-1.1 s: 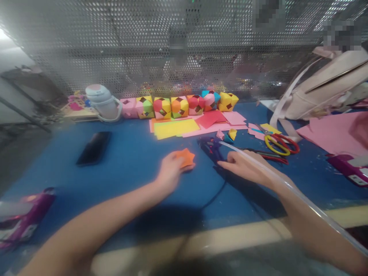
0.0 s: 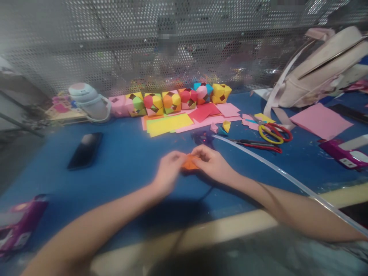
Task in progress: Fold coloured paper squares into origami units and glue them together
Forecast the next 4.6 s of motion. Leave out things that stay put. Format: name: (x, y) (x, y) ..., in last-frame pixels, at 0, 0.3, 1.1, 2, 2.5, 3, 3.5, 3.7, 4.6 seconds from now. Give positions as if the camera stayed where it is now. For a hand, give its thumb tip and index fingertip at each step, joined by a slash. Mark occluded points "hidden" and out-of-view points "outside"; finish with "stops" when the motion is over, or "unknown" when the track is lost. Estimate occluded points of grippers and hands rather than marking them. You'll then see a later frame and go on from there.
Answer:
orange origami unit: (189, 163) (190, 166) (193, 167) (191, 165) (189, 160) (192, 164) (192, 164) (183, 151) (179, 149)
dark blue hot glue gun: (204, 138) (204, 138) (204, 138) (204, 138) (204, 138) (204, 138) (204, 138) (204, 138) (203, 147)
left hand: (186, 159)/(187, 159) (187, 160)/(188, 161) (191, 160)/(191, 161) (189, 157)/(193, 157) (186, 155)/(189, 157) (191, 159)/(192, 157) (191, 158)/(193, 155) (180, 147)/(181, 144) (178, 145)/(180, 145)
right hand: (194, 161)/(192, 158) (195, 157)/(195, 162) (193, 158)/(196, 163) (198, 159)/(198, 163) (193, 157)/(194, 158) (195, 157)/(197, 163) (195, 157)/(195, 162) (199, 154)/(202, 161) (197, 153)/(197, 152)

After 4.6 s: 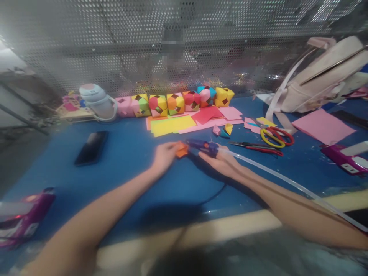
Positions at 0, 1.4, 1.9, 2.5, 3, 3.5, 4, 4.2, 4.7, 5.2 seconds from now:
orange origami unit: (182, 150) (182, 152) (182, 151) (184, 152) (188, 157) (196, 164) (194, 164) (193, 164) (195, 166) (192, 162)
dark blue hot glue gun: (206, 147) (198, 153) (201, 150) (210, 141) stops
left hand: (180, 145)/(182, 145) (181, 147)/(183, 146) (180, 146)/(183, 145) (183, 146)/(185, 147) (188, 151)/(190, 151) (194, 158)/(196, 158) (192, 156)/(193, 157) (191, 156)/(193, 158) (194, 158)/(195, 158) (188, 157)/(189, 157)
right hand: (199, 153)/(199, 153) (197, 157)/(202, 157) (199, 155)/(201, 156) (206, 144)/(207, 144) (212, 155)/(226, 163) (198, 159)/(199, 159) (199, 160)/(196, 158) (199, 160)/(195, 161) (199, 159)/(200, 157) (196, 158)/(197, 160)

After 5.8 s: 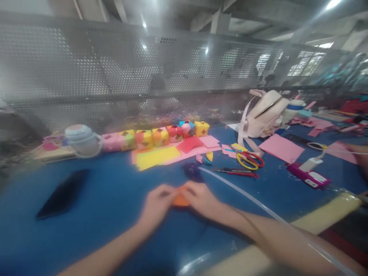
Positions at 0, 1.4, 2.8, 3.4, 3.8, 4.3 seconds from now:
orange origami unit: (181, 199) (180, 202) (176, 190) stops
dark blue hot glue gun: (193, 170) (193, 170) (200, 172) (199, 189) (200, 189) (202, 188)
left hand: (177, 192)/(176, 196) (181, 193)/(183, 196) (177, 186)/(176, 185) (176, 189)/(177, 187) stops
right hand: (182, 190)/(180, 196) (184, 194)/(181, 197) (198, 178)/(196, 180) (196, 196)/(200, 194) (196, 195)/(201, 195) (197, 195)/(204, 195)

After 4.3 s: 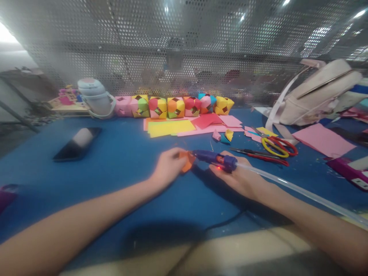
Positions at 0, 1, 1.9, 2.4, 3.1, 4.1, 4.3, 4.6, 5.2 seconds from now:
orange origami unit: (186, 161) (185, 159) (201, 176) (201, 177) (200, 177) (198, 168) (201, 170) (202, 168) (198, 175)
dark blue hot glue gun: (219, 160) (217, 146) stops
left hand: (186, 160)/(189, 156) (188, 155)/(184, 154) (203, 167)/(200, 168) (198, 165)/(198, 168) (197, 167)/(196, 169) (192, 164)/(192, 166) (197, 169)/(197, 165) (199, 163)/(201, 167) (201, 164)/(202, 168)
right hand: (211, 166)/(218, 169) (212, 151)/(211, 151) (205, 166)/(205, 168) (208, 168)/(203, 170) (206, 168)/(205, 172) (205, 167)/(205, 171) (207, 166)/(206, 171) (207, 161)/(207, 170) (204, 167)/(205, 176)

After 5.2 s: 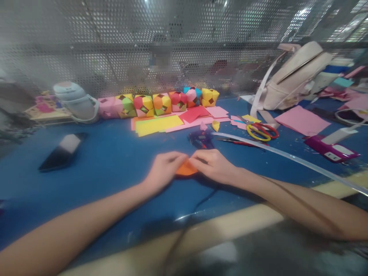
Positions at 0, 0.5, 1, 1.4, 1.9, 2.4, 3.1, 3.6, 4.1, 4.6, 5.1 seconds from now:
orange origami unit: (186, 168) (185, 168) (189, 187) (184, 238) (153, 218) (130, 204) (186, 144) (183, 139) (186, 148) stops
dark blue hot glue gun: (201, 139) (201, 139) (175, 139) (153, 139) (94, 138) (98, 139) stops
blue origami unit: hidden hidden hidden (214, 129) (214, 129) (214, 129) (214, 129) (214, 129) (206, 141) (204, 141) (203, 144)
left hand: (187, 157)/(190, 161) (186, 156)/(188, 160) (194, 176)/(197, 180) (186, 223)/(198, 238) (87, 218)/(82, 231) (125, 195)/(129, 207) (188, 135)/(188, 136) (189, 142)/(189, 136) (189, 152)/(189, 141) (186, 151)/(190, 144) (185, 153)/(190, 144)
right hand: (190, 160)/(192, 168) (197, 162)/(201, 169) unknown

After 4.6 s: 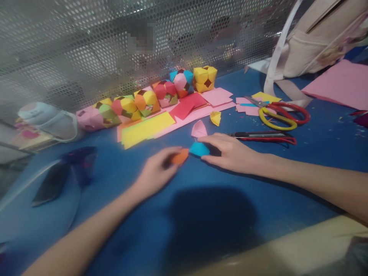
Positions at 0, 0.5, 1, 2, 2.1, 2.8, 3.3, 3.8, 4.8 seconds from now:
blue origami unit: (199, 150) (199, 152) (196, 152) (196, 157) stops
pink origami unit: (199, 130) (199, 130) (199, 130) (199, 130) (198, 134) (198, 134) (178, 141) (175, 146) (178, 140)
yellow origami unit: (216, 118) (216, 118) (216, 118) (216, 118) (216, 118) (214, 119) (210, 135) (209, 136) (198, 138)
left hand: (178, 164)/(182, 152) (177, 167)/(182, 153) (179, 165)/(182, 150) (175, 168)/(184, 159) (175, 165)/(183, 157) (196, 134)/(194, 134) (175, 140)/(177, 141) (173, 148)/(173, 144) (177, 147)/(179, 136)
right hand: (203, 157)/(194, 143) (202, 160)/(194, 147) (199, 159)/(193, 145) (200, 153)/(193, 142) (206, 138)/(200, 131) (214, 120)/(213, 118) (211, 142)/(212, 137) (212, 142)/(209, 135) (206, 147)/(196, 133)

